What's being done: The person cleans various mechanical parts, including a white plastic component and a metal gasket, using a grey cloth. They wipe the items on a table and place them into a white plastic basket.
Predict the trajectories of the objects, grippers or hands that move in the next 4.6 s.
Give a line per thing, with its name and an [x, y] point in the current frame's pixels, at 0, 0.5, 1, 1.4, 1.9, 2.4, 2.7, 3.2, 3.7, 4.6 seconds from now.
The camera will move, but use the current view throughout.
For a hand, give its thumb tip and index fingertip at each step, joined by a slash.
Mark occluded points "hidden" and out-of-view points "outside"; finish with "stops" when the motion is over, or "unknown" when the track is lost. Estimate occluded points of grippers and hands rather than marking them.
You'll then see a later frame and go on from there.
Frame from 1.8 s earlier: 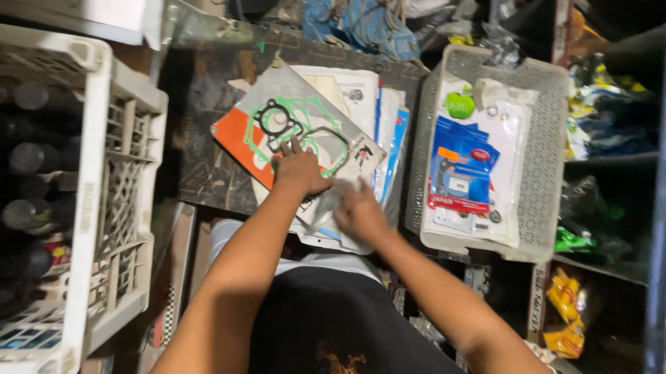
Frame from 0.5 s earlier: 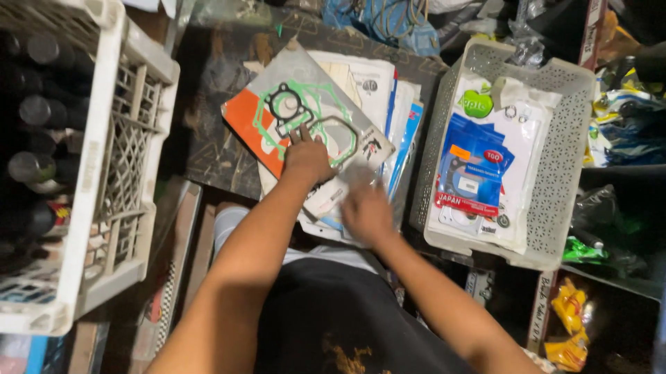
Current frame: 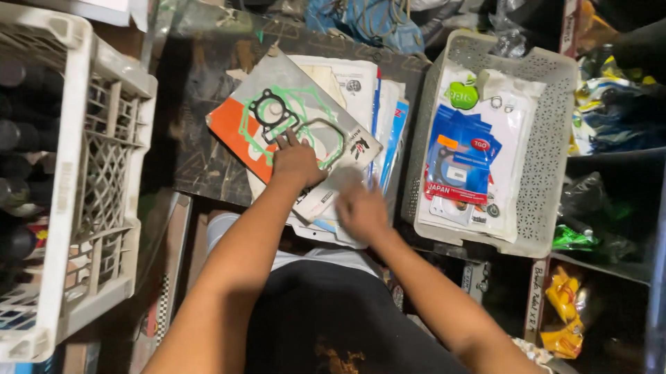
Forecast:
orange and grey gasket kit pack: [293, 135] [292, 135] [303, 135] [295, 131] [328, 121] [332, 117] [330, 117] [317, 120] [305, 125] [272, 138]
grey cloth: [346, 181] [373, 149] [371, 174] [363, 182] [362, 181] [351, 164] [303, 194] [366, 146] [335, 177] [346, 159]
left hand: [327, 172]/[301, 141] [334, 171]/[307, 143] [340, 162]/[317, 128] [339, 163]/[326, 158] [321, 183]/[327, 183] [303, 178]/[312, 154] [293, 175]/[296, 165] [292, 171]/[304, 173] [303, 181]/[304, 174] [314, 173]/[308, 165]
right hand: [336, 202]/[342, 197] [365, 168]/[371, 147] [366, 195]/[372, 176] [361, 201]/[366, 184] [366, 197]/[369, 179] [343, 193]/[350, 168] [289, 235]/[296, 211] [346, 170]/[353, 151] [312, 219]/[318, 194] [315, 198]/[326, 171]

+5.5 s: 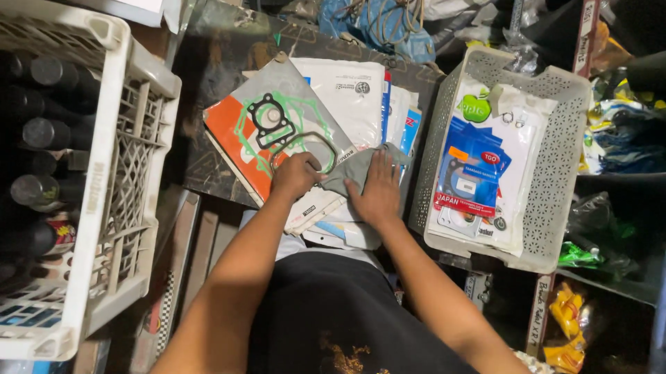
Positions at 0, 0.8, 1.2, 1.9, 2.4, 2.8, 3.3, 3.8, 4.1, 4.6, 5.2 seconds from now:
orange and grey gasket kit pack: [282, 141] [287, 136] [330, 122] [333, 157] [326, 147] stops
grey cloth: [359, 168] [352, 172] [323, 222] [367, 151] [369, 146] [365, 145] [376, 142] [338, 165] [349, 161] [367, 154] hidden
left hand: [321, 179]/[319, 172] [315, 174]/[312, 172] [343, 167]/[311, 121] [324, 173]/[314, 131] [332, 149]/[318, 122] [334, 145]/[324, 121] [322, 183]/[316, 121] [321, 184]/[316, 122] [321, 187]/[317, 124] [320, 187]/[314, 123] [319, 181]/[316, 123]
right hand: [344, 181]/[375, 154] [357, 172]/[361, 178] [321, 215]/[331, 222] [363, 166]/[371, 134] [369, 152]/[379, 135] [348, 165]/[359, 139] [357, 159]/[375, 136] [330, 192]/[329, 166] [322, 199]/[328, 171] [351, 184]/[362, 155] [327, 174]/[339, 149]

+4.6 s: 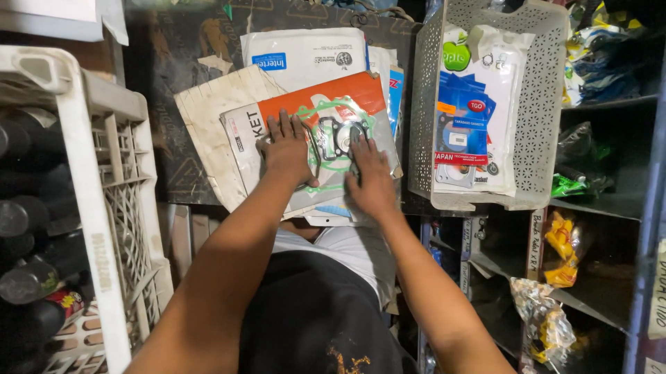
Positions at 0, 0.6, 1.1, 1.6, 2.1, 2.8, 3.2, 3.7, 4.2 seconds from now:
orange and grey gasket kit pack: [310, 142] [314, 141] [312, 136] [311, 134] [316, 139] [317, 135] [322, 135] [314, 148] [313, 103]
grey cloth: [357, 140] hidden hidden hidden [358, 137] [358, 143] [358, 147] [386, 142] [371, 179]
left hand: [315, 184]/[293, 117] [313, 178]/[295, 116] [311, 167]/[290, 113] [300, 156]/[292, 109] [315, 181]/[297, 114] [319, 182]/[297, 114] [317, 172]/[305, 117] [299, 166]/[318, 122] [255, 102]/[244, 98]
right hand: [346, 175]/[352, 142] [320, 170]/[327, 141] [318, 174]/[316, 144] [352, 152]/[366, 127] [357, 158]/[353, 137] [352, 166]/[358, 142] [341, 164]/[346, 142] [368, 151]/[400, 125] [368, 170]/[378, 171]

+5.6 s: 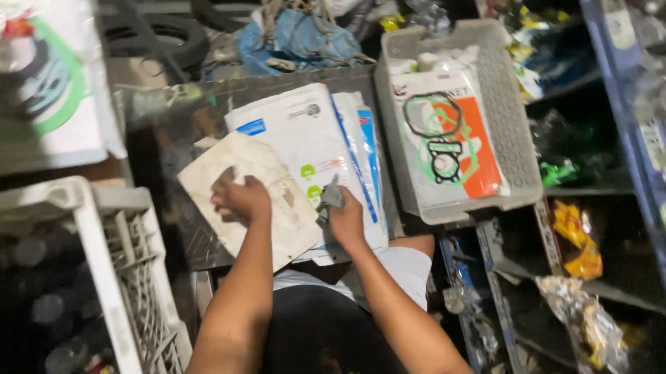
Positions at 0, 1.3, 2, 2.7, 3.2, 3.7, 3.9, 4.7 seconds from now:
grey cloth: [330, 197] [361, 208] [331, 201] [368, 177] [373, 187] [365, 191] [366, 195] [505, 244]
worn blue and cream gasket card: [252, 199] [320, 191] [334, 187] [331, 192] [323, 193] [323, 186] [319, 178] [495, 224]
silver metal cylinder gasket: hidden hidden [255, 211] [255, 211] [246, 218] [254, 186] [254, 208] [437, 232]
left hand: [249, 178]/[236, 171] [277, 171]/[283, 175] [315, 210]/[309, 165] [249, 183]/[243, 182] [249, 196]/[237, 195] [228, 155]/[241, 168] [272, 164]/[273, 174] [436, 208]/[432, 196]
right hand: [331, 208]/[326, 190] [370, 219]/[365, 194] [328, 206]/[336, 177] [371, 185]/[373, 172] [369, 192]/[381, 186] [367, 199]/[374, 187] [376, 203]/[376, 191] [500, 243]/[519, 229]

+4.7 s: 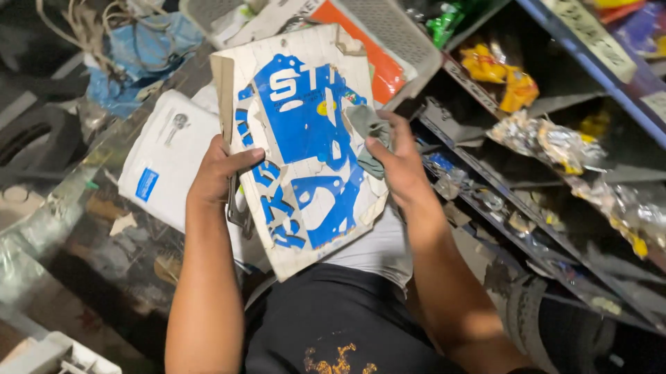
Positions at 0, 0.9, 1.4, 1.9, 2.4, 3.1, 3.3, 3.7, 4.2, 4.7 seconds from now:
grey cloth: [373, 137] [548, 205] [639, 271] [443, 117] [242, 93] [237, 120] [202, 129] [194, 135] [199, 135] [217, 121]
worn blue and cream gasket card: [302, 145] [508, 153] [549, 204] hidden hidden hidden hidden hidden hidden hidden
silver metal cylinder gasket: [235, 203] [419, 130] [471, 152] [366, 100] [189, 116] [191, 142] [185, 151] [180, 158] [181, 161] [192, 152]
left hand: [269, 158]/[259, 149] [457, 113]/[448, 126] [531, 131]/[512, 124] [382, 64]/[379, 80] [174, 95]/[191, 94] [195, 152]/[181, 144] [203, 158]/[186, 153] [209, 159]/[190, 159] [211, 174]/[188, 165] [210, 171]/[198, 170]
right hand: [365, 140]/[377, 112] [532, 197]/[542, 206] [635, 269]/[655, 269] [439, 121]/[445, 117] [234, 94]/[239, 88] [235, 135]/[246, 100] [215, 153]/[198, 131] [202, 158]/[194, 141] [207, 155]/[199, 142] [225, 138]/[222, 120]

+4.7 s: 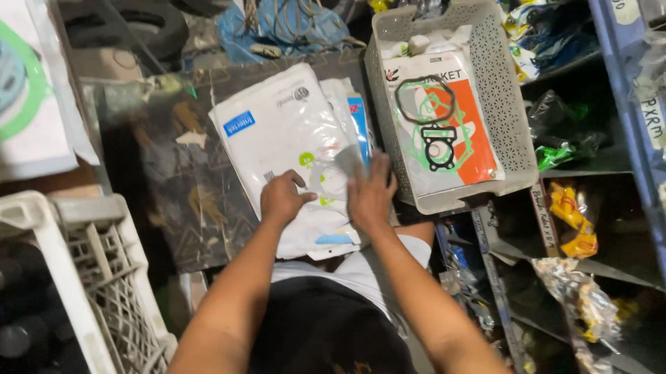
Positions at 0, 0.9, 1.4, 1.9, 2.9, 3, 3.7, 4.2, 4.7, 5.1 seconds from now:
grey cloth: [351, 161] [361, 189] [365, 170] [372, 166] [373, 158] [372, 158] [362, 163] [353, 159] [351, 164] [388, 162]
silver metal cylinder gasket: [323, 183] [337, 175] [354, 173] [356, 178] [349, 170] [348, 170] [346, 169] [331, 171] [333, 170] [330, 163]
left hand: [314, 199]/[302, 189] [331, 161]/[321, 152] [380, 186]/[374, 140] [363, 142]/[377, 135] [344, 143]/[360, 133] [342, 144]/[359, 136] [356, 143]/[359, 137] [330, 148]/[352, 125] [328, 148]/[356, 121] [299, 115]/[339, 108]
right hand: [349, 181]/[354, 162] [357, 202]/[361, 189] [365, 187]/[363, 178] [362, 169]/[361, 170] [363, 169]/[367, 172] [363, 167]/[367, 169] [353, 168]/[358, 168] [344, 171]/[349, 171] [338, 172]/[345, 171] [384, 170]/[388, 158]

